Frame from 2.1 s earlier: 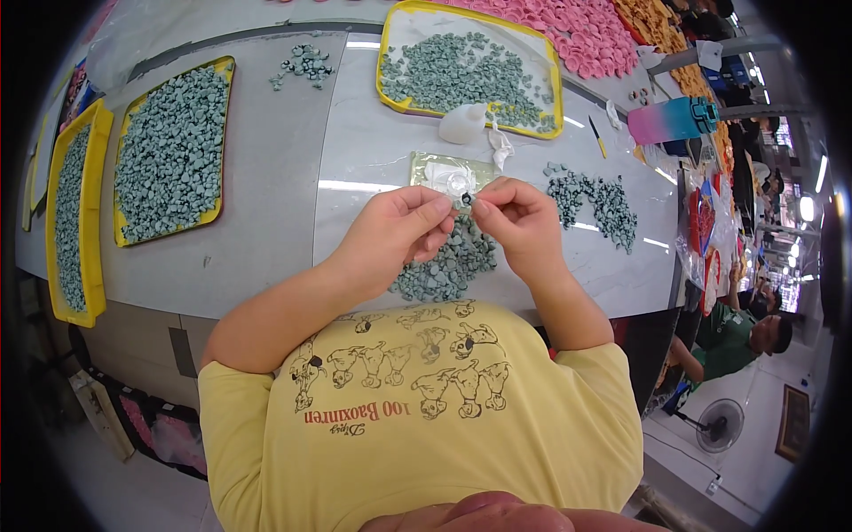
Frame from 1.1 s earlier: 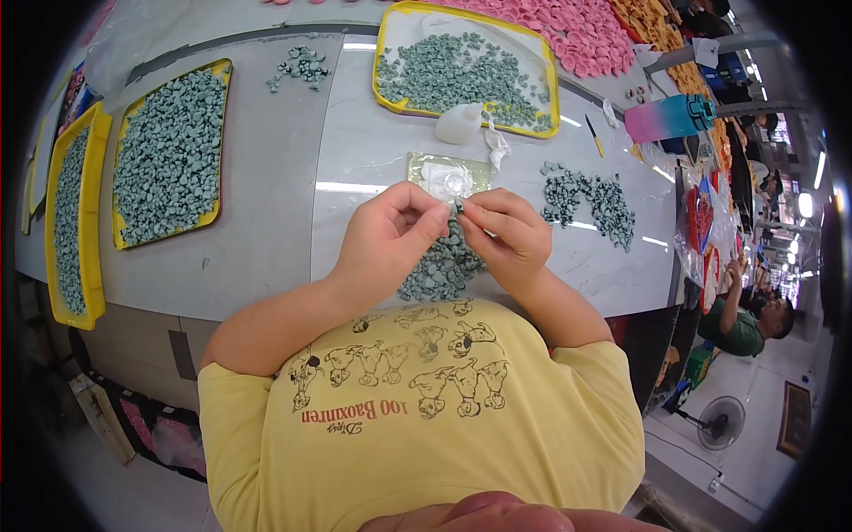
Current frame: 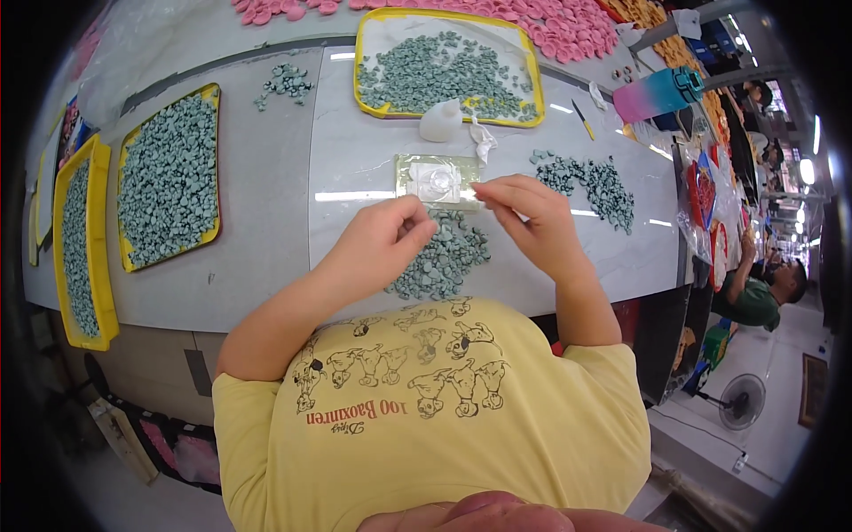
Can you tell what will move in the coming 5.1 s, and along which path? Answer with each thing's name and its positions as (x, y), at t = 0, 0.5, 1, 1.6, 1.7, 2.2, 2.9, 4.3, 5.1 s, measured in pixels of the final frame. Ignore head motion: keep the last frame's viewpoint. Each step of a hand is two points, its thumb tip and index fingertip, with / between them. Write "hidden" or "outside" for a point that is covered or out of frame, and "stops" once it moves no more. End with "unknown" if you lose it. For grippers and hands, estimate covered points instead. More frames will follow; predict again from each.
pile of light green plastic pieces: (441, 257) (486, 276) (484, 308) (428, 338) (390, 338) (238, 303) (190, 344) (48, 337) hidden
left hand: (430, 225)/(419, 234) (499, 316)/(495, 274) (491, 379)/(520, 299) (450, 406)/(461, 345) (413, 407)/(403, 355) (272, 443)/(184, 411) (129, 486)/(128, 443) unknown
right hand: (490, 208)/(477, 189) (540, 307)/(551, 252) (518, 374)/(536, 301) (455, 404)/(452, 347) (414, 408)/(398, 357) (222, 435)/(196, 395) (132, 452)/(140, 427) unknown

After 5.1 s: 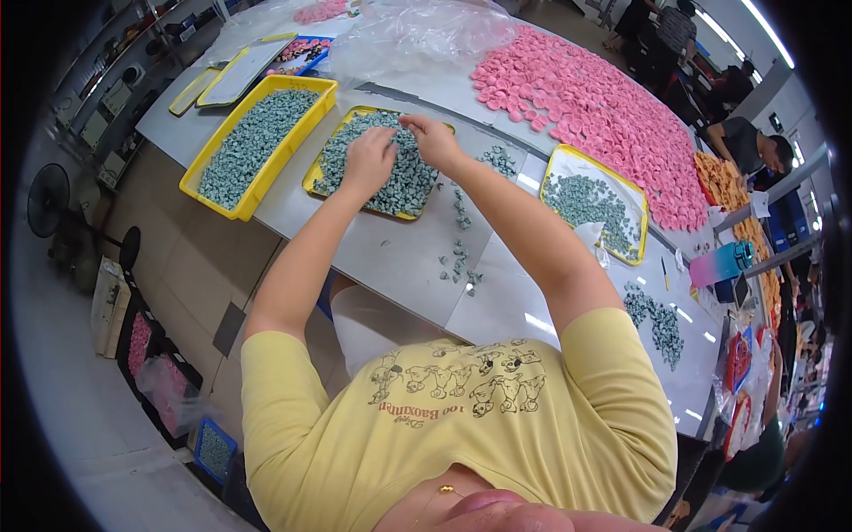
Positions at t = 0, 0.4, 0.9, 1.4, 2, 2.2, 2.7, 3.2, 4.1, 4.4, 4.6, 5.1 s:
left hand: (399, 148)/(396, 132) (427, 163)/(425, 143) (427, 192)/(434, 186) (500, 284)/(497, 237) (566, 298)/(563, 295) (597, 319)/(592, 317) (629, 215)/(617, 216) (532, 161)/(524, 158) (563, 239)/(557, 239) (558, 221)/(547, 220) (593, 231)/(590, 224) (680, 344)/(693, 313)
right hand: (413, 128)/(405, 122) (473, 168)/(456, 156) (453, 219)/(445, 215) (546, 256)/(533, 246) (705, 336)/(704, 327) (723, 366)/(723, 357) (734, 389)/(736, 387) (714, 332)/(714, 325) (713, 339)/(713, 331) (733, 354)/(735, 346) (723, 359)/(725, 351) (703, 332)/(706, 318)

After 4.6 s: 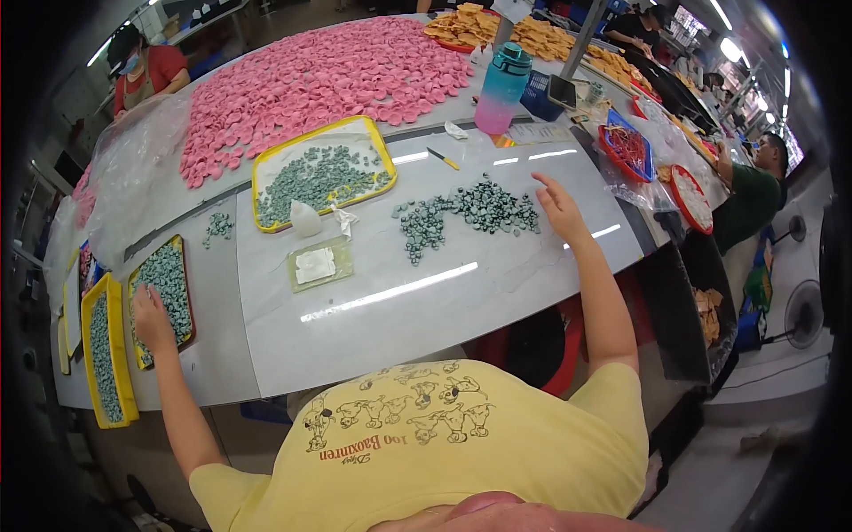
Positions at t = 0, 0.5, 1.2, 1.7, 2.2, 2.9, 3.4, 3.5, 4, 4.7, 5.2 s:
pile of dark green plastic pieces: (470, 213) (469, 207) (483, 223) (479, 229) (475, 219) stops
white glue bottle: (305, 219) (305, 219) (305, 219) (305, 219) (305, 219) (348, 203) (364, 205) stops
crumpled white tissue: (345, 221) (345, 221) (345, 221) (345, 221) (345, 221) (343, 199) (325, 207) (325, 207) (325, 207) hidden hidden
greenish glass plate with white pad: (319, 263) (319, 263) (319, 263) (319, 263) (319, 263) (342, 250) (355, 251) stops
craft knife with yellow handle: (445, 160) (445, 160) (445, 160) (445, 160) (445, 160) (445, 160) (445, 160) (445, 160) (446, 154) (423, 264) (390, 313)
left hand: (156, 287)/(151, 285) (412, 253)/(387, 197) (429, 237)/(418, 186) (406, 197)/(410, 189) (250, 282)/(221, 255) (268, 274)/(245, 234) (257, 260)/(257, 244) (254, 266)/(257, 254) (255, 278)/(259, 266) (245, 282)/(245, 277) (250, 289)/(253, 283)
right hand: (539, 189)/(535, 173) (457, 193)/(449, 170) (448, 231)/(438, 193) (426, 249)/(428, 196) (285, 224)/(276, 199) (272, 220)/(277, 201) (300, 205)/(297, 188) (311, 194)/(308, 181) (371, 160)/(376, 154) (293, 255)/(295, 254) (278, 283)/(281, 288)

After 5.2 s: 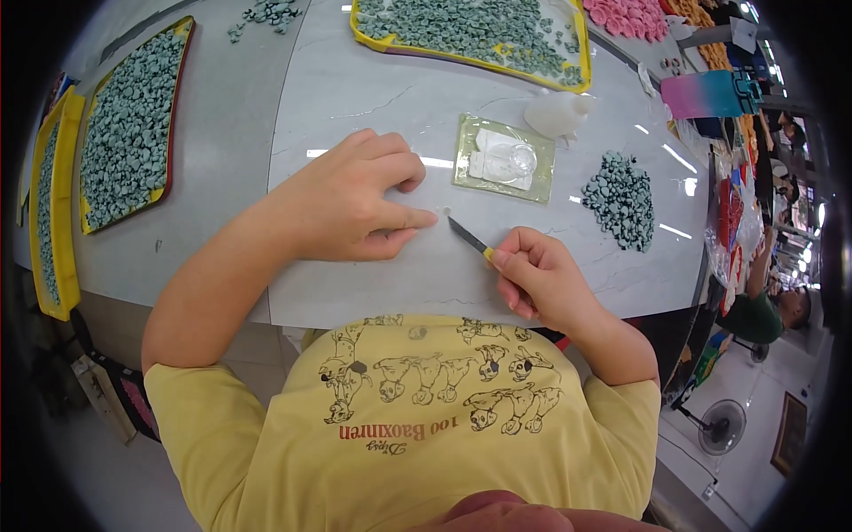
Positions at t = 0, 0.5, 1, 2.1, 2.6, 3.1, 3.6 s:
left hand: (398, 226)/(426, 222) (396, 221)/(433, 216) (410, 234)/(448, 231) (400, 238)/(438, 229) stops

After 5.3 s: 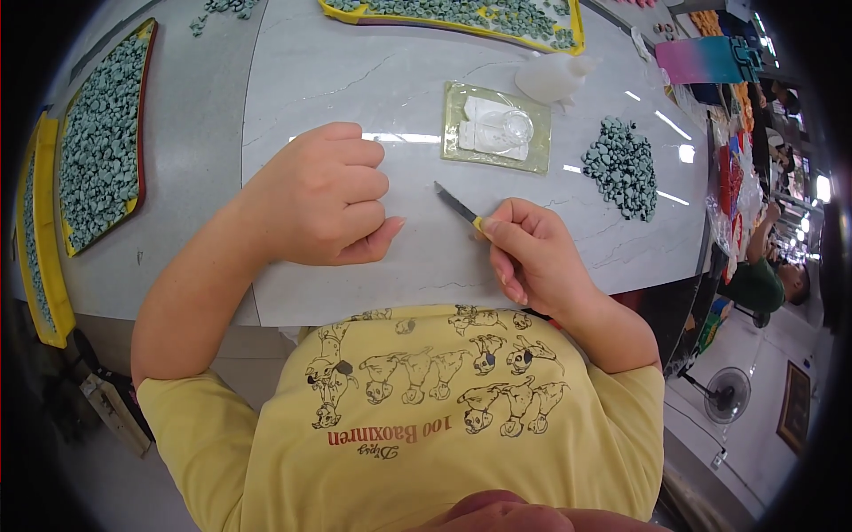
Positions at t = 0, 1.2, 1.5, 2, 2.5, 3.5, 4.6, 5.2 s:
craft knife with yellow handle: (479, 223) (462, 238) (461, 240) (461, 246) (451, 271) (443, 267) (401, 524) (544, 424)
left hand: (384, 214)/(334, 220) (366, 223)/(380, 215) (373, 222)/(379, 216) (375, 225)/(374, 209) (372, 241)/(380, 225) (299, 135)/(327, 131) (197, 437)/(197, 437) (185, 438)/(180, 436)
right hand: (485, 220)/(487, 238) (469, 235)/(472, 254) (467, 236)/(473, 253) (469, 247)/(473, 260) (461, 273)/(464, 285) (454, 269)/(454, 282) outside/(403, 522) (559, 435)/(558, 407)

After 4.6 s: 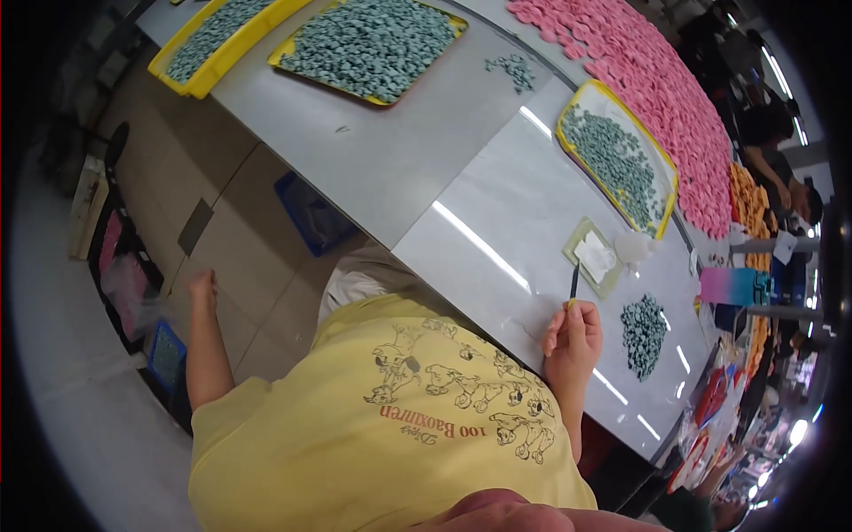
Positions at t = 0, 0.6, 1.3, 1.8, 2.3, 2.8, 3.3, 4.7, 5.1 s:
craft knife with yellow handle: (571, 301) (617, 299) (608, 283) (604, 269) (602, 263) (603, 265) (578, 256) stops
left hand: (209, 279)/(208, 280) (222, 260)/(217, 256) (573, 152)/(573, 147) (605, 209)/(609, 208) (604, 200)/(605, 198) (605, 197)/(606, 195) (597, 192)/(599, 190) (590, 190)/(593, 186) unknown
right hand: (579, 304)/(569, 304) (621, 307)/(622, 293) (610, 283)/(612, 292) (607, 270)/(606, 278) (605, 264)/(604, 270) (605, 265)/(601, 271) (582, 258)/(583, 266) stops

